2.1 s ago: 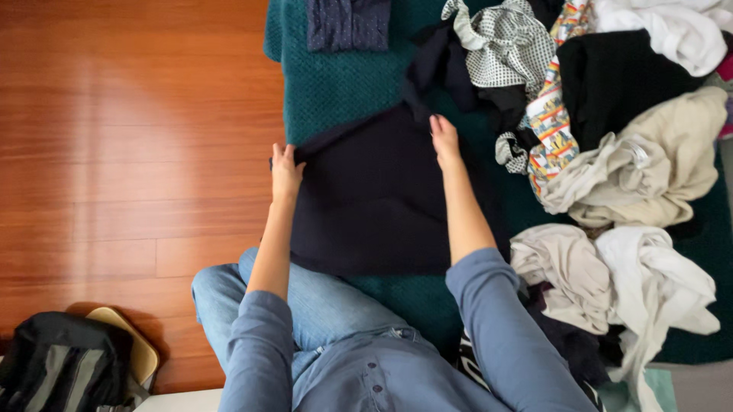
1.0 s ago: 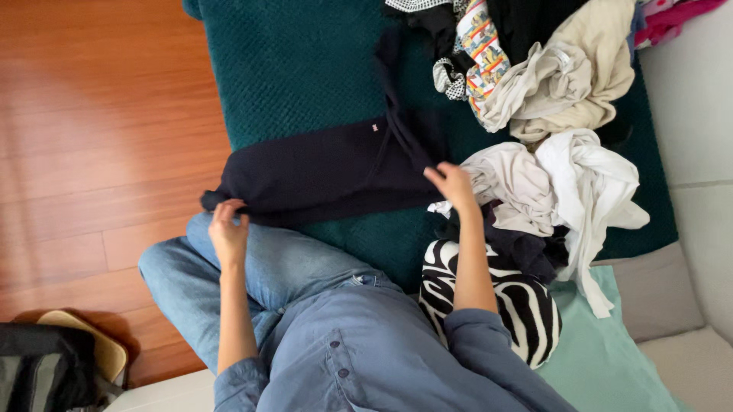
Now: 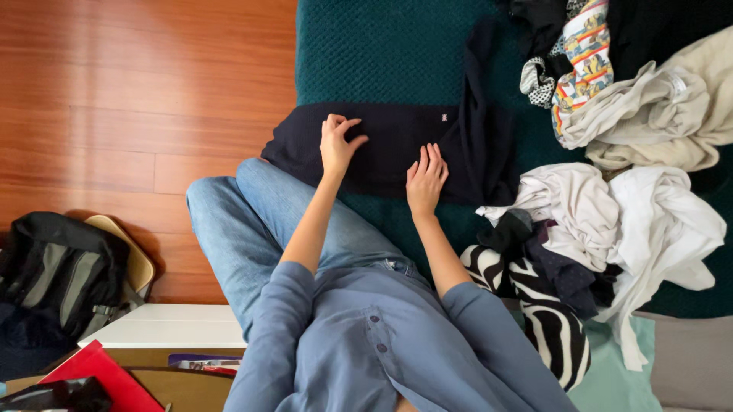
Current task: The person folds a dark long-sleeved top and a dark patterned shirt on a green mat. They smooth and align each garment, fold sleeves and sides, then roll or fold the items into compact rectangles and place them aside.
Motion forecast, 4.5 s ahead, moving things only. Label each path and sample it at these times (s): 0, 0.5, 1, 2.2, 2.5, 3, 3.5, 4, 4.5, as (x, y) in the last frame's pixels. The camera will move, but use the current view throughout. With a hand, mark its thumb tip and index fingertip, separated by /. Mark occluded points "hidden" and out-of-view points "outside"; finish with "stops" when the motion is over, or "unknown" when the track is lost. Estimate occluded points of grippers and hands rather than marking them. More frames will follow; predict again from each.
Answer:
left hand: (363, 137)/(355, 122) (285, 120)/(284, 119) (338, 122)/(334, 122) (335, 153)/(332, 138) (334, 154)/(333, 138) (334, 156)/(332, 140) (328, 152)/(327, 136) (322, 152)/(325, 134) (367, 158)/(368, 134)
right hand: (415, 160)/(425, 145) (414, 163)/(421, 147) (413, 164)/(420, 147) (353, 123)/(358, 121) (365, 118)/(368, 119) (359, 123)/(364, 122) (335, 159)/(334, 136) (362, 162)/(385, 132) (370, 164)/(391, 137)

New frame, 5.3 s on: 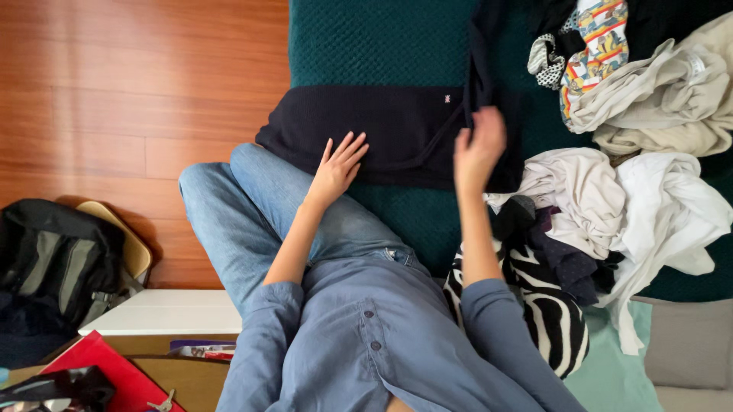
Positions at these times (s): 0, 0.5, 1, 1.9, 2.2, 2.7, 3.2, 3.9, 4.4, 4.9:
left hand: (359, 165)/(367, 145) (359, 163)/(369, 150) (360, 160)/(370, 148) (358, 153)/(361, 150) (356, 160)/(361, 152) (353, 169)/(360, 157) (344, 154)/(346, 160) (391, 191)/(403, 169) (340, 160)/(340, 123) (309, 171)/(313, 143)
right hand: (466, 131)/(481, 113) (491, 142)/(496, 136) (492, 132)/(521, 120) (510, 154)/(520, 161) (511, 134)/(526, 133) (501, 121)/(512, 110) (463, 132)/(465, 116) (412, 200)/(402, 189) (434, 171)/(437, 148) (445, 178)/(450, 158)

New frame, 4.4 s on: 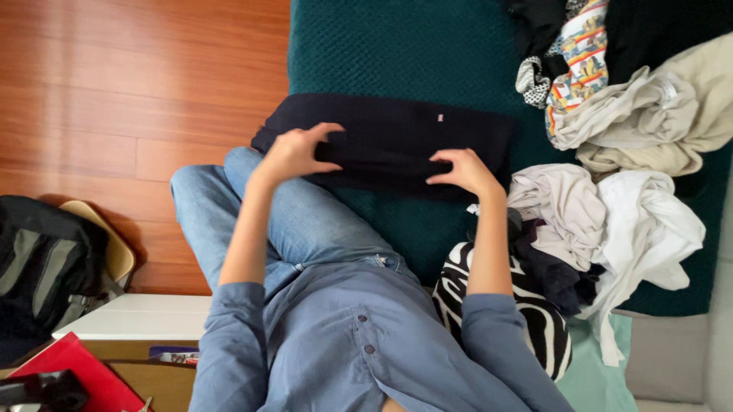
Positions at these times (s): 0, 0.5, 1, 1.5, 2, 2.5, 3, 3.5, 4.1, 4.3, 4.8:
dark navy long-sleeved sweater: (384, 141) (385, 140) (391, 139) (380, 143) (379, 140) (375, 143) (371, 144) (398, 147) (384, 142) (414, 146) (433, 145)
left hand: (337, 167)/(338, 131) (306, 177)/(311, 150) (290, 156)/(288, 148) (262, 114)/(249, 97) (254, 128)/(252, 105) (243, 143)/(240, 114) (245, 150)/(234, 128) (317, 162)/(325, 176) (272, 131)/(255, 117) (327, 152)/(308, 117) (343, 142)/(331, 125)
right hand: (429, 182)/(431, 159) (439, 188)/(445, 169) (459, 177)/(463, 166) (476, 134)/(485, 131) (407, 181)/(407, 172) (456, 145)/(462, 134) (431, 127)/(441, 106) (338, 171)/(328, 139) (344, 183)/(337, 155) (384, 143)/(365, 134) (399, 159)/(410, 134)

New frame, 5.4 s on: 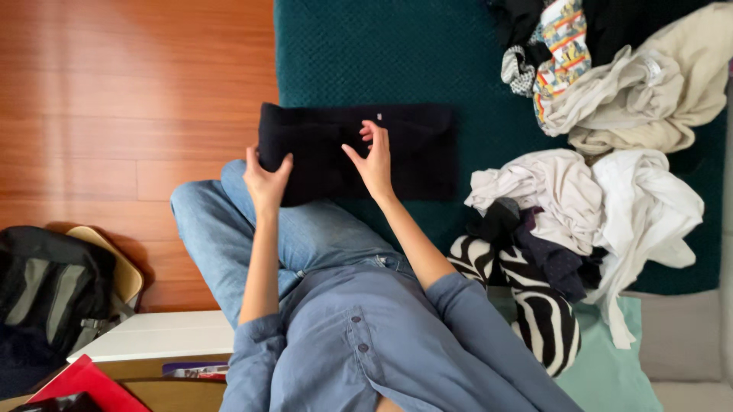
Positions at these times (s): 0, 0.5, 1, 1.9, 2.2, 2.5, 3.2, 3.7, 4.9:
dark navy long-sleeved sweater: (357, 152) (408, 148) (408, 156) (377, 155) (368, 153) (371, 158) (382, 130) outside outside
left hand: (289, 153)/(265, 142) (419, 201)/(432, 170) (376, 159)/(361, 143) (352, 175)/(354, 141) (339, 135)/(319, 108) (327, 132)/(314, 123) (356, 121)/(343, 110) (394, 63)/(378, 31) (385, 87)/(373, 55)
right hand: (342, 149)/(359, 123) (437, 148)/(443, 136) (443, 160)/(462, 145) (421, 142)/(411, 138) (401, 154)/(416, 143) (416, 148)/(425, 143) (398, 138)/(410, 127) outside (418, 91)/(440, 68)

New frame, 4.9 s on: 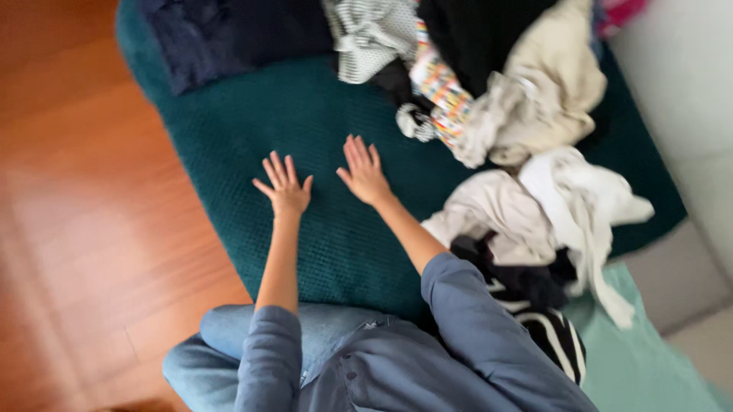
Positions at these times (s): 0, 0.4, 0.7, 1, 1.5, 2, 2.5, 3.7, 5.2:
dark navy long-sleeved sweater: (284, 23) (284, 23) (284, 23) (284, 23) (284, 23) (284, 23) (284, 23) (284, 23) outside
dark purple-grey patterned shirt: (521, 278) (521, 278) (521, 278) (521, 278) (521, 278) (521, 278) (505, 246) (300, 219) (302, 198)
left hand: (310, 177)/(286, 157) (315, 216)/(298, 192) (305, 262)/(309, 235) (289, 283)/(284, 254) (258, 279)/(241, 255) (290, 259)/(284, 234) (293, 328)/(294, 311) (297, 188)/(283, 188) (318, 184)/(299, 160)
right hand: (338, 171)/(347, 144) (351, 234)/(356, 201) (392, 269)/(383, 245) (415, 271)/(412, 248) (433, 313)/(429, 289) (487, 276)/(487, 259) (514, 260)/(528, 244) (349, 194)/(346, 173) (306, 19)/outside

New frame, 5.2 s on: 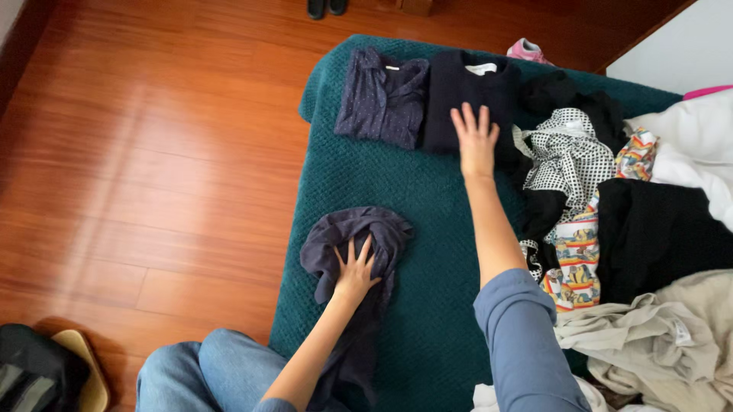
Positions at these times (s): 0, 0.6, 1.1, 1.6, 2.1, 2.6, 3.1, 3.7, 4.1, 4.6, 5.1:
dark navy long-sleeved sweater: (470, 103) (474, 140) stops
dark purple-grey patterned shirt: (355, 286) (354, 294) (349, 337) outside outside outside outside outside outside outside outside
left hand: (379, 283)/(376, 249) (380, 285)/(378, 252) (364, 325)/(366, 306) (292, 372)/(315, 344) (240, 398)/(250, 348) outside/(273, 389) (190, 385)/(193, 377) outside outside outside/(191, 401) outside
right hand: (468, 135)/(453, 107) (403, 239)/(419, 211) (392, 334)/(400, 307) (329, 390)/(331, 366) outside outside/(353, 395) outside outside outside outside outside

